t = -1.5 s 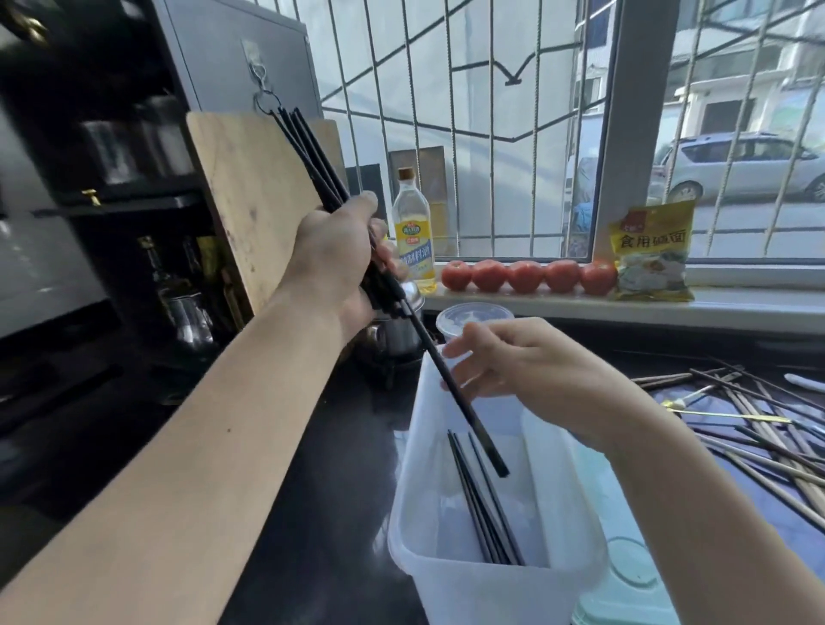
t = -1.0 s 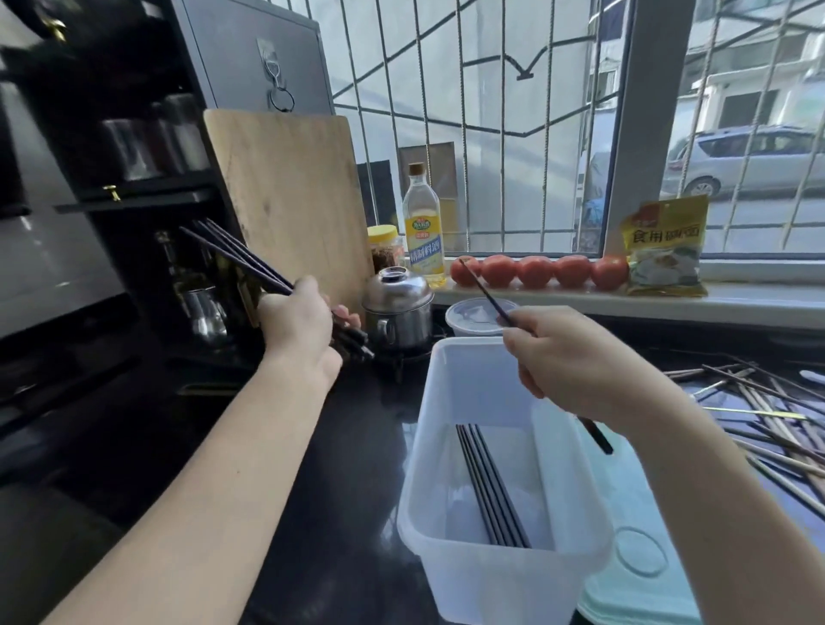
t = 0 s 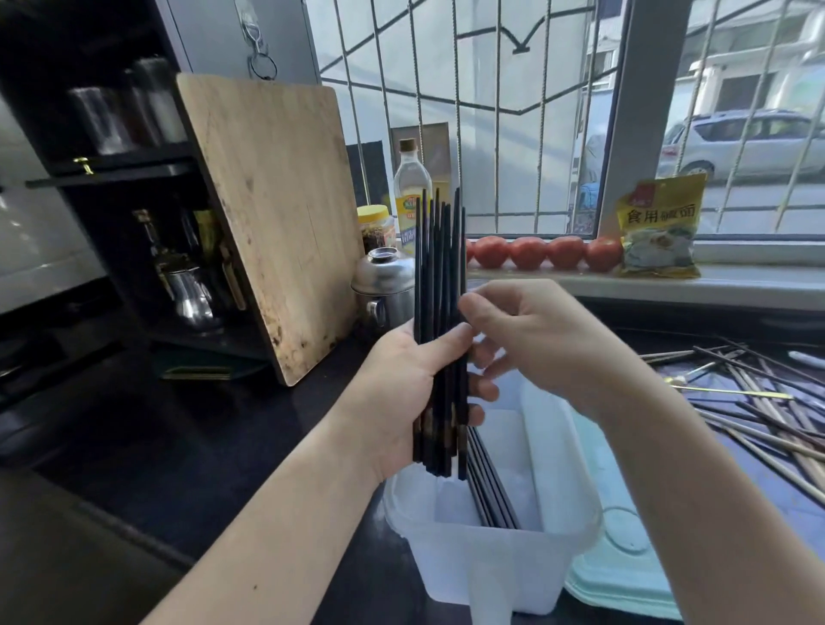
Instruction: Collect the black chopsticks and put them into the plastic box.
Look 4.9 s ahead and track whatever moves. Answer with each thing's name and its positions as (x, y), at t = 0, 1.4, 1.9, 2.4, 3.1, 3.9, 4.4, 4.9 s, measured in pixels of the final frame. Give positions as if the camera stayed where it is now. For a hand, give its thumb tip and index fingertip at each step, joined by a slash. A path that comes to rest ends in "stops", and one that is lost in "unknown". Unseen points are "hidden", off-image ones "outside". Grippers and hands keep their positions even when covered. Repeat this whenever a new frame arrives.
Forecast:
bundle of black chopsticks: (438, 335) (417, 337) (423, 336) (403, 330) (438, 319) (399, 326) (418, 325) (462, 326)
black chopstick: hidden hidden (544, 258) (509, 445) hidden hidden hidden hidden
black chopstick: hidden hidden hidden hidden (470, 294) (500, 438) hidden hidden
left hand: (476, 324)/(486, 328) (439, 320)/(447, 330) (444, 318)/(453, 323) (419, 315)/(425, 326) (474, 310)/(487, 325) (419, 316)/(422, 331) (432, 314)/(446, 329) (488, 322)/(499, 340)
right hand: (464, 297)/(457, 329) (500, 294)/(493, 314) (534, 245)/(519, 257) (503, 403)/(507, 405) (462, 294)/(459, 319) (501, 401)/(476, 404) (520, 301)/(506, 316) (488, 280)/(486, 307)

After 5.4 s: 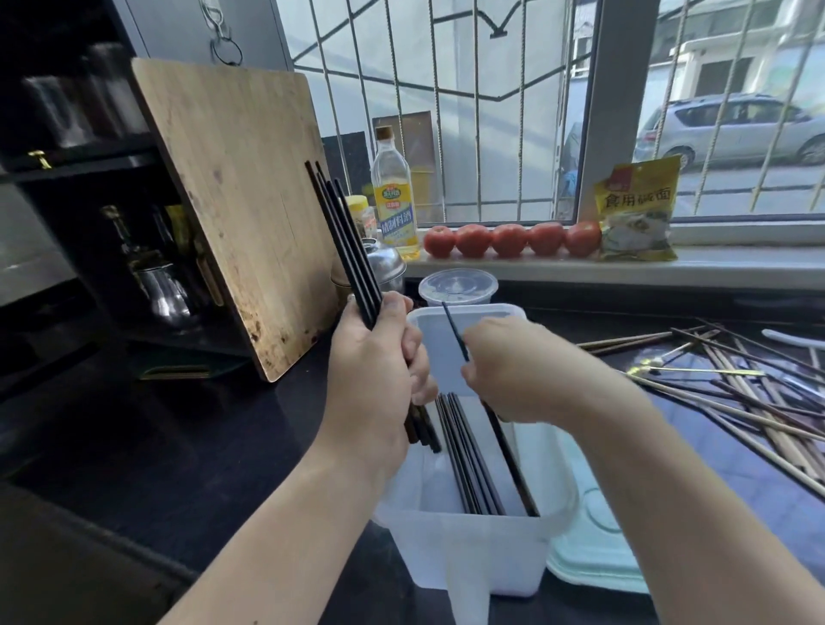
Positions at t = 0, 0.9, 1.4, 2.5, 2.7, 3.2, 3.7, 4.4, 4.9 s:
bundle of black chopsticks: (376, 309) (418, 309) (396, 316) (422, 319) (427, 317) (372, 304) (383, 309) (352, 302) (372, 311)
black chopstick: hidden (440, 305) (517, 261) hidden hidden hidden hidden hidden hidden
black chopstick: hidden hidden hidden (443, 334) (449, 332) (488, 394) hidden hidden hidden
black chopstick: hidden hidden hidden hidden hidden hidden hidden (511, 260) (481, 422)
left hand: (393, 296)/(401, 306) (442, 295)/(458, 321) (417, 300)/(441, 321) (446, 310)/(467, 329) (458, 308)/(477, 331) (394, 298)/(422, 304) (398, 297)/(433, 312) (376, 292)/(412, 298) (378, 295)/(424, 303)
right hand: (476, 361)/(487, 370) (451, 283)/(452, 319) (517, 216)/(505, 235) (446, 282)/(438, 301) (440, 285)/(445, 310) (461, 328)/(473, 349) (496, 324)/(494, 342) (514, 228)/(495, 251) (472, 383)/(490, 393)

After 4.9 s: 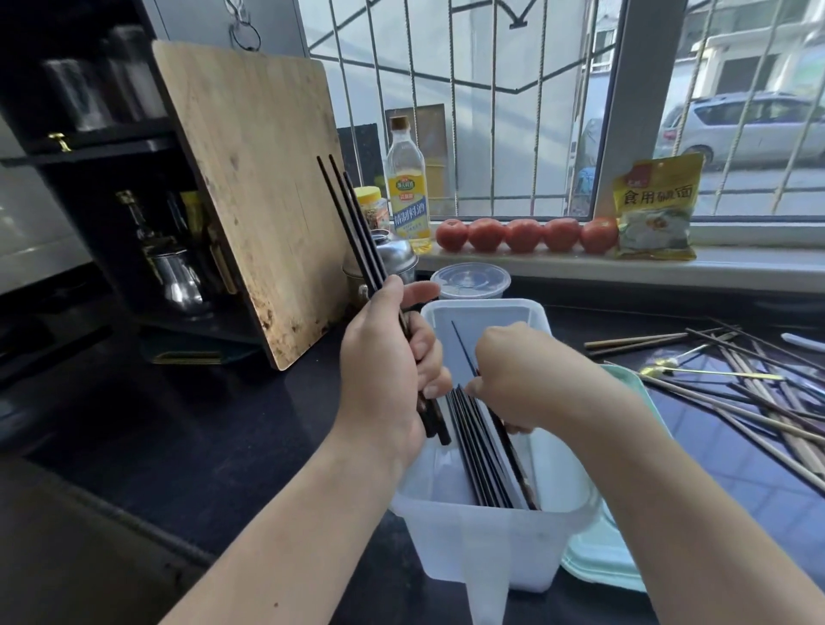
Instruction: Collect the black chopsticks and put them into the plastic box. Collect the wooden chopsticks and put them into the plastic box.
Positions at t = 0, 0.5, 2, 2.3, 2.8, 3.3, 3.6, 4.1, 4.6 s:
bundle of black chopsticks: (388, 302) (446, 312) hidden hidden hidden hidden hidden hidden hidden
black chopstick: hidden hidden (470, 302) (510, 344) hidden hidden hidden hidden hidden
black chopstick: hidden hidden (452, 312) (404, 293) (420, 317) (510, 307) (500, 433) hidden hidden
left hand: (395, 285)/(440, 294) (469, 292)/(483, 320) (474, 301)/(499, 331) (420, 286)/(456, 303) (425, 288)/(468, 303) (412, 277)/(434, 269) (399, 291)/(420, 280) (442, 295)/(468, 279) outside
right hand: (485, 377)/(504, 388) (459, 261)/(460, 297) (466, 271)/(465, 293) (496, 298)/(504, 331) (487, 338)/(505, 359) (510, 323)/(498, 267) (510, 408)/(494, 423) (511, 305)/(492, 303) outside

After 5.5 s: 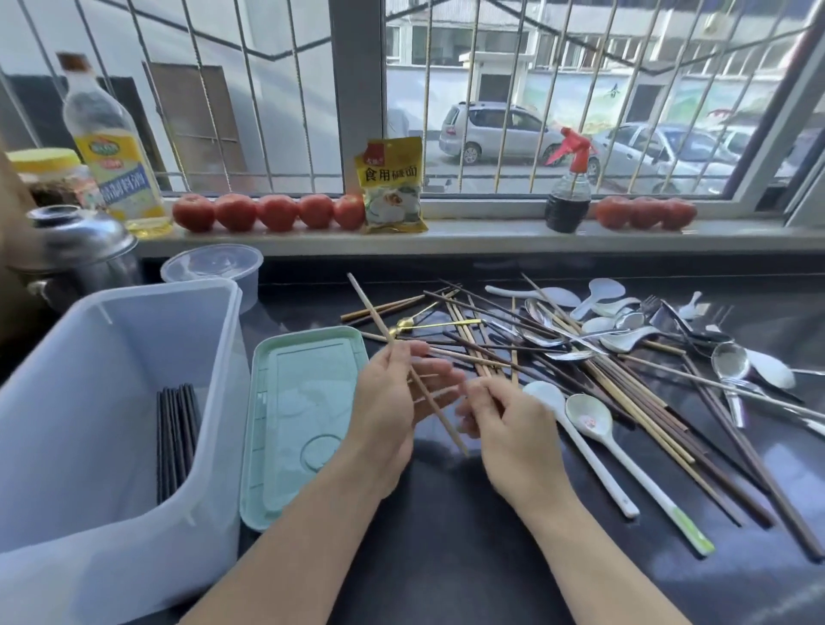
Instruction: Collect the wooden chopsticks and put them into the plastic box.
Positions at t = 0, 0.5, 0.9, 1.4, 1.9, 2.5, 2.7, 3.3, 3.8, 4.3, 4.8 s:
bundle of wooden chopsticks: hidden hidden hidden (408, 372) (383, 371) (388, 385) (387, 386) (399, 386) (391, 365) (482, 337) (469, 344)
wooden chopstick: (409, 365) (386, 358) (371, 346) hidden hidden hidden hidden hidden hidden hidden hidden
wooden chopstick: (438, 350) (435, 353) (494, 282) hidden hidden hidden hidden hidden hidden hidden hidden
wooden chopstick: hidden hidden hidden hidden (463, 340) (467, 346) (470, 349) (467, 370) hidden hidden hidden
left hand: (403, 343)/(431, 353) (385, 341)/(408, 332) (374, 328)/(399, 314) (407, 341)/(441, 341) (383, 361)/(388, 341) (387, 375)/(389, 357) (387, 374)/(391, 356) (400, 374)/(407, 357) (394, 356)/(403, 341) (481, 394)/(497, 397) (476, 400)/(491, 396)
right hand: (475, 385)/(461, 401) (452, 361)/(450, 361) (529, 295)/(522, 300) (413, 340)/(395, 319) (486, 392)/(500, 396) (500, 380)/(508, 371) (501, 381)/(507, 373) (473, 380)/(491, 384) (436, 405)/(455, 424) (646, 375)/(631, 379) (683, 451)/(697, 461)

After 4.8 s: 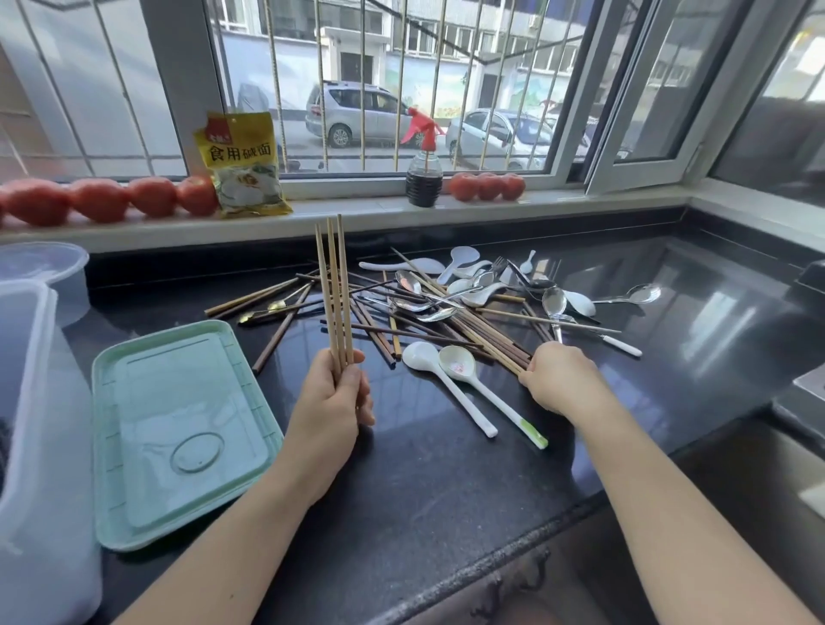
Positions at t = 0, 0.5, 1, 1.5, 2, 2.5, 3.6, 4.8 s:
bundle of wooden chopsticks: (338, 316) (339, 346) (342, 348) (283, 328) (309, 337) (334, 334) (328, 354) (328, 326)
wooden chopstick: (492, 350) (493, 302) (436, 324) (343, 342) hidden hidden hidden hidden
wooden chopstick: hidden hidden hidden (536, 320) (536, 320) (536, 320) (536, 320) (556, 323)
left hand: (351, 367)/(365, 360) (350, 361)/(370, 360) (355, 367)/(376, 361) (309, 343)/(328, 331) (325, 355)/(339, 348) (346, 363)/(357, 349) (343, 368)/(353, 353) (349, 363)/(360, 359)
right hand: (525, 376)/(535, 382) (582, 232)/(576, 241) (530, 280)/(521, 283) (438, 357)/(440, 360) (444, 331)/(443, 348) (489, 336)/(498, 340) (502, 348)/(490, 358) (507, 309)/(502, 299)

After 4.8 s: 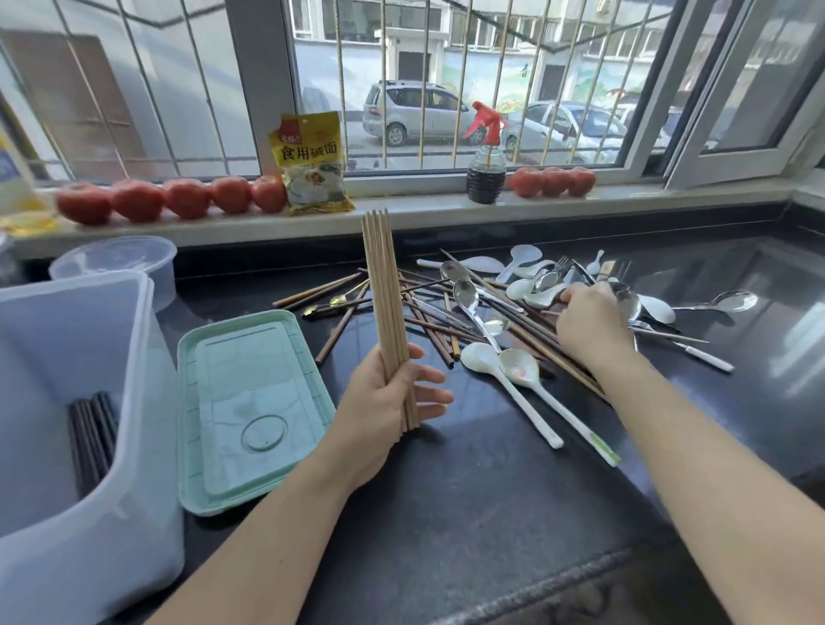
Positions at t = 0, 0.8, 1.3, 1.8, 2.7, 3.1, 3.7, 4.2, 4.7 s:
bundle of wooden chopsticks: (391, 322) (387, 339) (398, 341) (394, 339) outside outside outside outside outside
wooden chopstick: (634, 330) (560, 287) (418, 337) hidden hidden hidden hidden hidden hidden
wooden chopstick: hidden hidden hidden hidden outside (34, 475) outside stops
wooden chopstick: hidden hidden hidden hidden hidden hidden outside (39, 424) (71, 462)
left hand: (410, 361)/(421, 358) (403, 360)/(418, 355) (420, 366)/(440, 359) (411, 364)/(429, 361) outside outside outside outside outside
right hand: (575, 313)/(569, 302) (553, 306)/(539, 312) (436, 401)/(438, 400) (471, 361)/(446, 398) (6, 244)/(12, 259) (27, 407)/(63, 388) outside (62, 395)/(65, 397) outside

